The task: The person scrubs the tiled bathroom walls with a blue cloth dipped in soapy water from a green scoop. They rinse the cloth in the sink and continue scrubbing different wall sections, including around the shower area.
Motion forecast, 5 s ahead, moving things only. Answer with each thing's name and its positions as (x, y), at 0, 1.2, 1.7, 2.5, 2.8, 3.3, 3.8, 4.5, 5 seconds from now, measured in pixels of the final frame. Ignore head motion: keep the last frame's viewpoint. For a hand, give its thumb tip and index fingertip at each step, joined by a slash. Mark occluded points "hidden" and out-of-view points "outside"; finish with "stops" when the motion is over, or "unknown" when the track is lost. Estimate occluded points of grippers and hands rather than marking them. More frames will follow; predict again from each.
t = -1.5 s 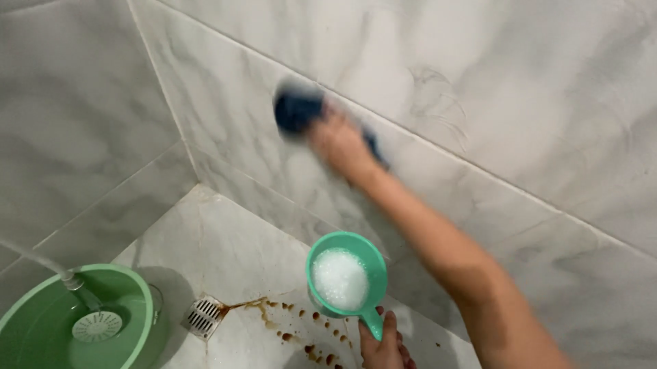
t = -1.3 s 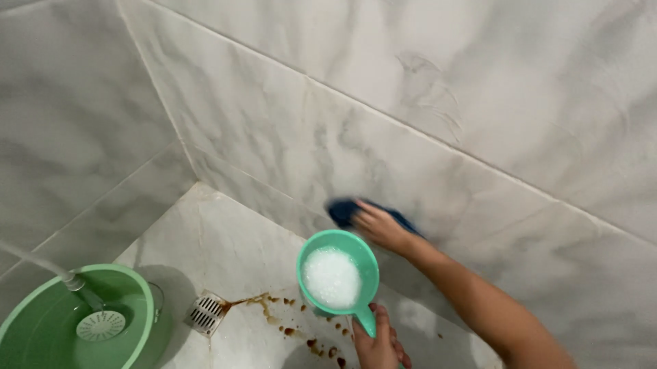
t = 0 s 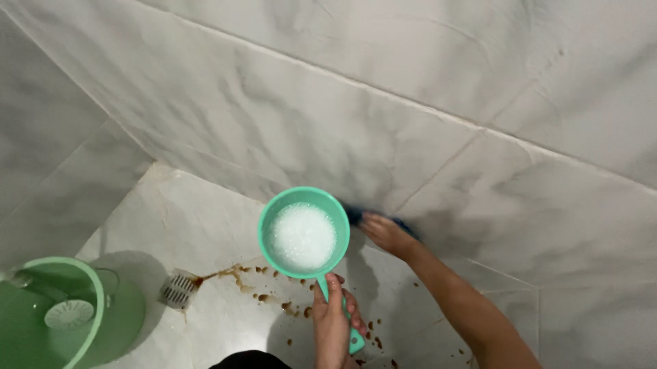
blue cloth: (370, 218) outside outside hidden hidden hidden hidden hidden hidden
green plastic scoop: (304, 235) (258, 206) (106, 185) outside hidden hidden hidden hidden hidden
left hand: (327, 275)/(345, 282) (291, 249)/(306, 249) (155, 190)/(194, 196) unknown
right hand: (375, 234)/(366, 226) outside outside unknown

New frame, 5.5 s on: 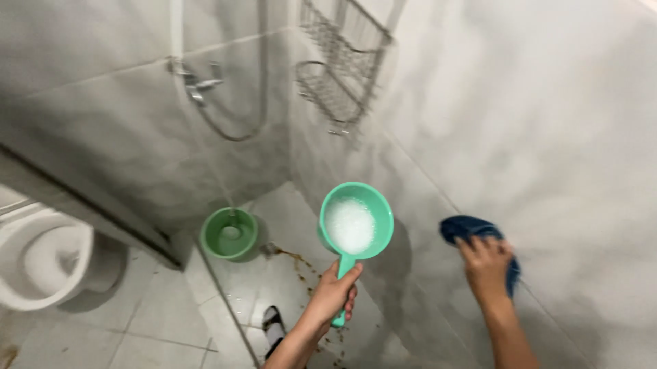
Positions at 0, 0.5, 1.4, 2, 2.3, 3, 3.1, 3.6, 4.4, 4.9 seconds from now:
blue cloth: (475, 236) (336, 162) outside (100, 84) outside (64, 24) (45, 64) (136, 78) outside (94, 8)
green plastic scoop: (355, 222) (248, 166) (93, 153) (51, 165) (38, 170) (18, 179) (20, 178) (30, 175) (77, 151) (103, 115)
left hand: (358, 267)/(359, 272) (254, 204)/(261, 212) (124, 171)/(138, 178) (80, 185)/(95, 189) (69, 192)/(85, 193) (47, 197)/(65, 199) (47, 195)/(67, 199) (55, 193)/(75, 198) (96, 176)/(111, 183) (122, 151)/(134, 160)
right hand: (468, 248)/(459, 234) (345, 176)/(331, 162) outside (111, 90)/(96, 88) outside (63, 49)/(53, 42) (56, 85)/(47, 76) (139, 91)/(139, 82) outside (102, 23)/(85, 6)

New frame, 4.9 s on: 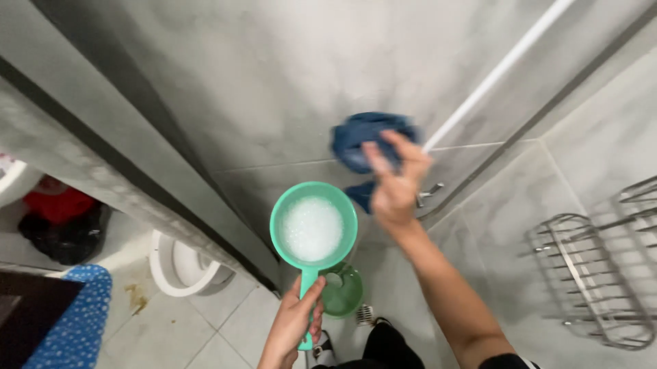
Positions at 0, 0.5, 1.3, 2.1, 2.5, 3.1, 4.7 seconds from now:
blue cloth: (372, 146) (568, 57) (452, 108) (434, 154) (485, 144) (464, 212) (314, 245)
green plastic scoop: (313, 228) (342, 232) (329, 242) (324, 254) (334, 256) (311, 300) (318, 300)
left hand: (320, 282)/(324, 289) (360, 275)/(368, 283) (352, 283)/(360, 290) (347, 291)/(355, 301) (358, 292)/(365, 300) (336, 326)/(344, 329) (342, 323)/(339, 318)
right hand: (369, 160)/(365, 145) (545, 76)/(583, 45) (434, 123)/(452, 105) (420, 169)/(415, 159) (461, 151)/(478, 140) (466, 226)/(481, 210) (313, 243)/(308, 242)

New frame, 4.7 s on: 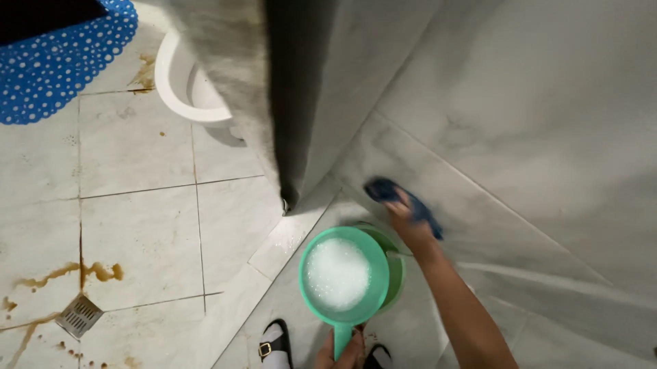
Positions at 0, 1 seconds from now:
blue cloth: (400, 203) (410, 245)
green plastic scoop: (344, 277) (333, 293)
left hand: (355, 343)/(354, 325) (347, 358)/(347, 343)
right hand: (400, 199)/(396, 192) (410, 265)/(396, 247)

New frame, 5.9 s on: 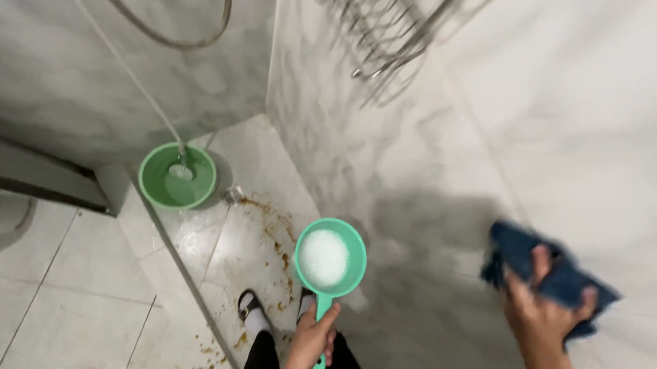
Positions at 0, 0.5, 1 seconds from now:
blue cloth: (549, 277) (522, 277) (522, 215)
green plastic scoop: (330, 259) (351, 256) (379, 279)
left hand: (335, 307)/(336, 312) (357, 323)/(353, 320) (374, 354)/(369, 355)
right hand: (529, 288)/(521, 265) (498, 293)/(500, 278) (502, 224)/(501, 216)

